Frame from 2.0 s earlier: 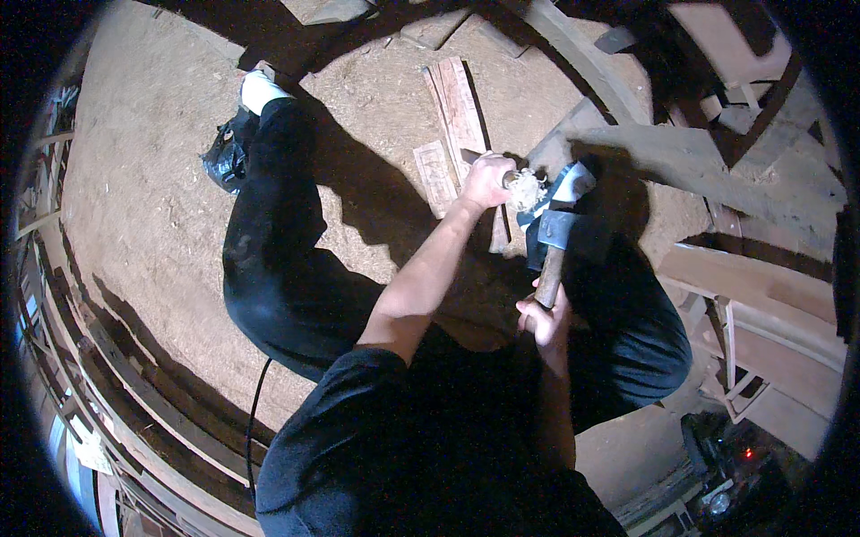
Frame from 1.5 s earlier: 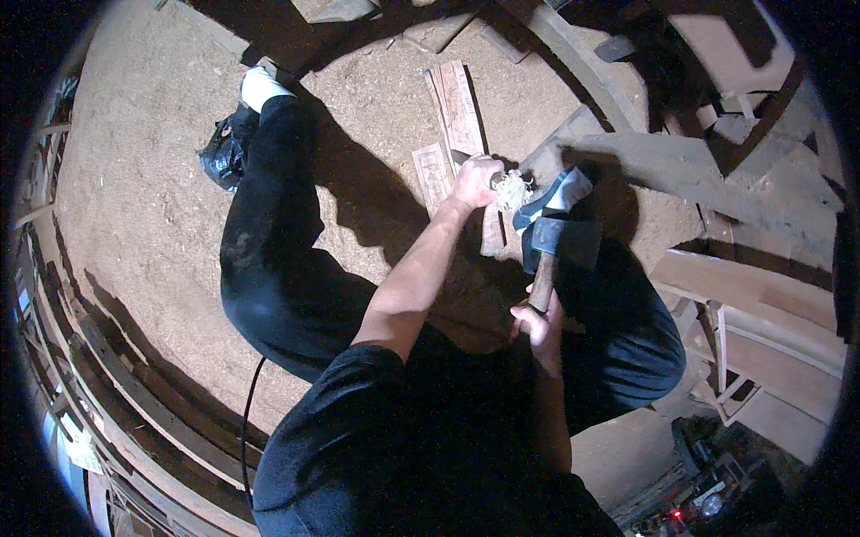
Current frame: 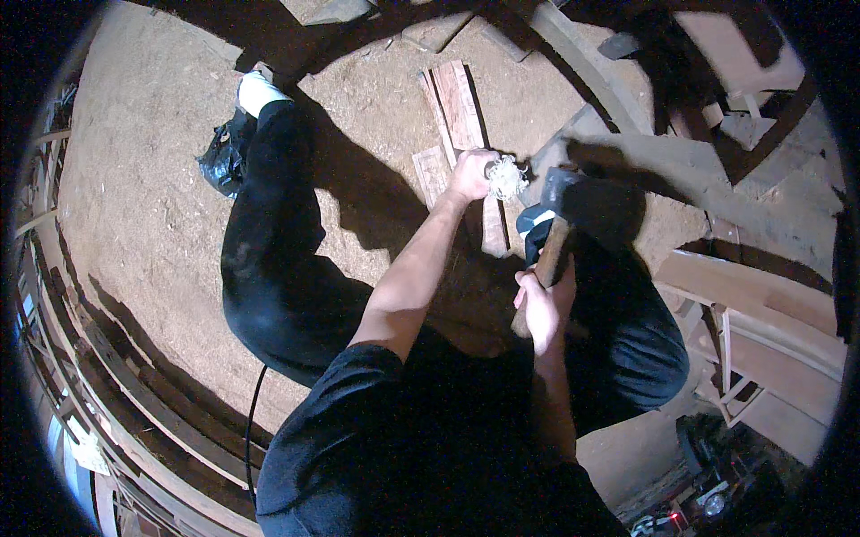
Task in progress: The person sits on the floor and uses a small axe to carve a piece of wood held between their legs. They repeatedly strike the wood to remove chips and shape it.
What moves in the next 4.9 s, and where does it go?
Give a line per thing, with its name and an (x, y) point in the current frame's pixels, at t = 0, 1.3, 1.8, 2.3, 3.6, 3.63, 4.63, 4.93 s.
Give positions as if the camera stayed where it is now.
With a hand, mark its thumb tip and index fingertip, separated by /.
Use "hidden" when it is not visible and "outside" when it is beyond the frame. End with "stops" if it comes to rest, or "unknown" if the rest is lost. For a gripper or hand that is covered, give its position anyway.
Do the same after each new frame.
small axe with wooden handle: (564, 223) (588, 243) (587, 238) (545, 214) (573, 234) (577, 236) (553, 223) (564, 259)
chisel with frayed wooden handle: (490, 173) (497, 172) (502, 177) (502, 174) (502, 178) (503, 178) (500, 180) (514, 193)
left hand: (507, 177)/(497, 171) (515, 184)/(508, 176) (517, 187)/(510, 178) (522, 184)/(516, 172) (517, 186)/(513, 176) (517, 186)/(514, 176) (516, 190)/(510, 180) (523, 203)/(517, 193)
right hand: (520, 273)/(540, 256) (533, 291)/(555, 265) (531, 277)/(554, 257) (517, 263)/(539, 240) (528, 282)/(546, 260) (526, 281)/(545, 259) (518, 280)/(534, 255) (526, 310)/(542, 282)

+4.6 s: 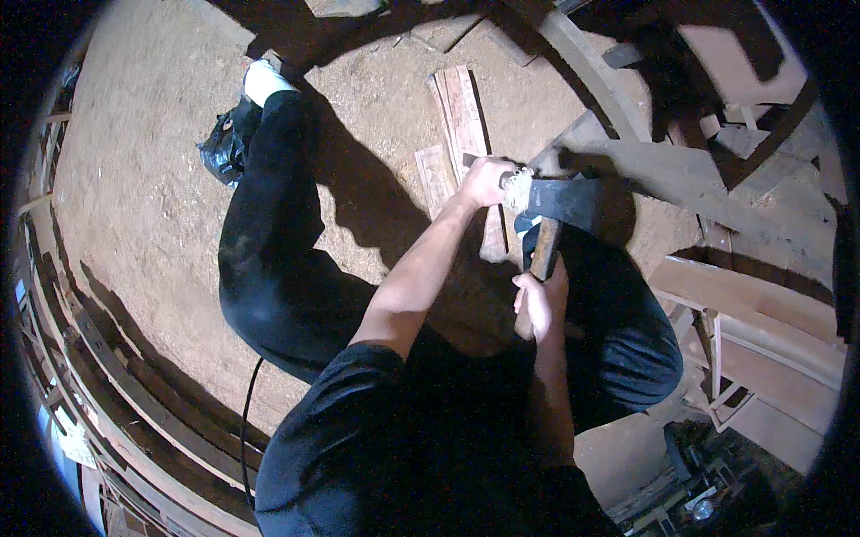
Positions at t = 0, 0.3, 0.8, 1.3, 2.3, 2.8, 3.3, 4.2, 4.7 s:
small axe with wooden handle: (552, 223) (562, 258) (547, 262) (558, 264) (605, 261) (558, 248) (571, 252) (589, 272) (559, 255)
chisel with frayed wooden handle: (501, 180) (514, 193) (508, 191) (521, 191) (520, 202) stops
left hand: (516, 190)/(511, 181) (523, 203)/(517, 193) (525, 201)/(517, 193) (536, 200)/(533, 190) (535, 213)/(528, 202) (533, 211)/(527, 203) (531, 214)/(524, 204) (522, 220)/(525, 210) (526, 214)/(526, 205)
right hand: (517, 278)/(533, 254) (524, 308)/(540, 281) (516, 315)/(527, 293) (524, 316)/(537, 292) (549, 295)/(570, 275) (525, 293)/(544, 277) (532, 293)/(547, 277) stops

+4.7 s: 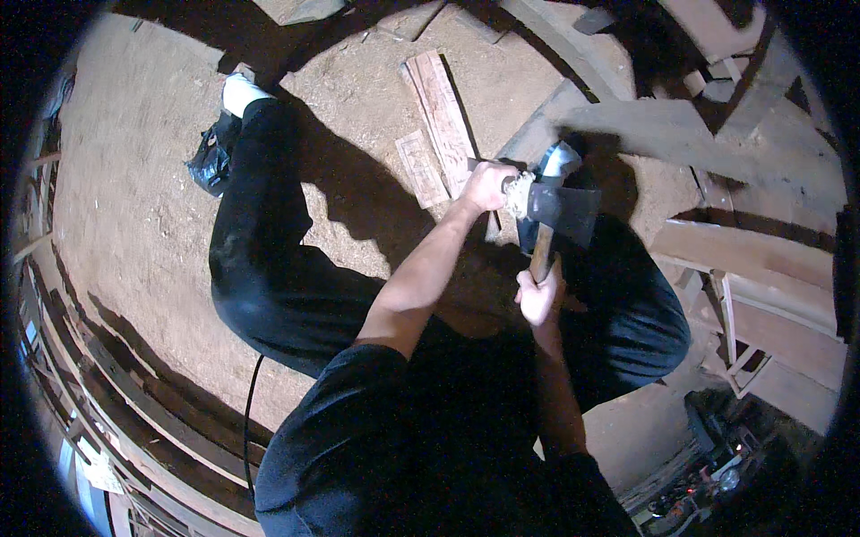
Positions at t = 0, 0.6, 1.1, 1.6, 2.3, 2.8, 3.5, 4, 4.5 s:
small axe with wooden handle: (550, 228) (586, 236) (555, 238) (550, 240) (540, 223) (573, 228) (544, 224) (577, 229) (558, 234)
right hand: (529, 274)/(545, 256) (534, 274)/(551, 254) (525, 283)/(535, 263) (521, 288)/(529, 268) (511, 274)/(522, 256) (530, 270)/(547, 249) (516, 272)/(528, 256) (527, 267)/(542, 249) (525, 270)/(539, 253)

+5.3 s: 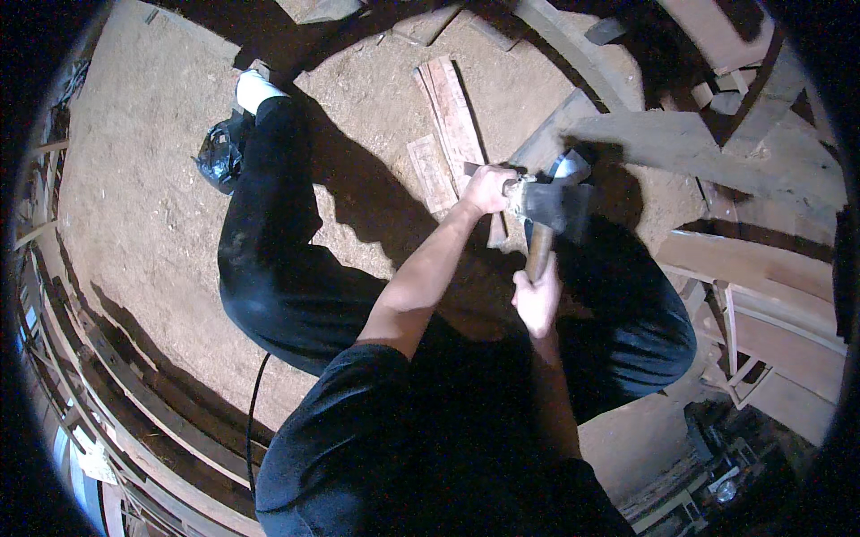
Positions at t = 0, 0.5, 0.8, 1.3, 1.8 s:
small axe with wooden handle: (546, 227) (561, 222) (547, 229) (563, 224) (557, 232)

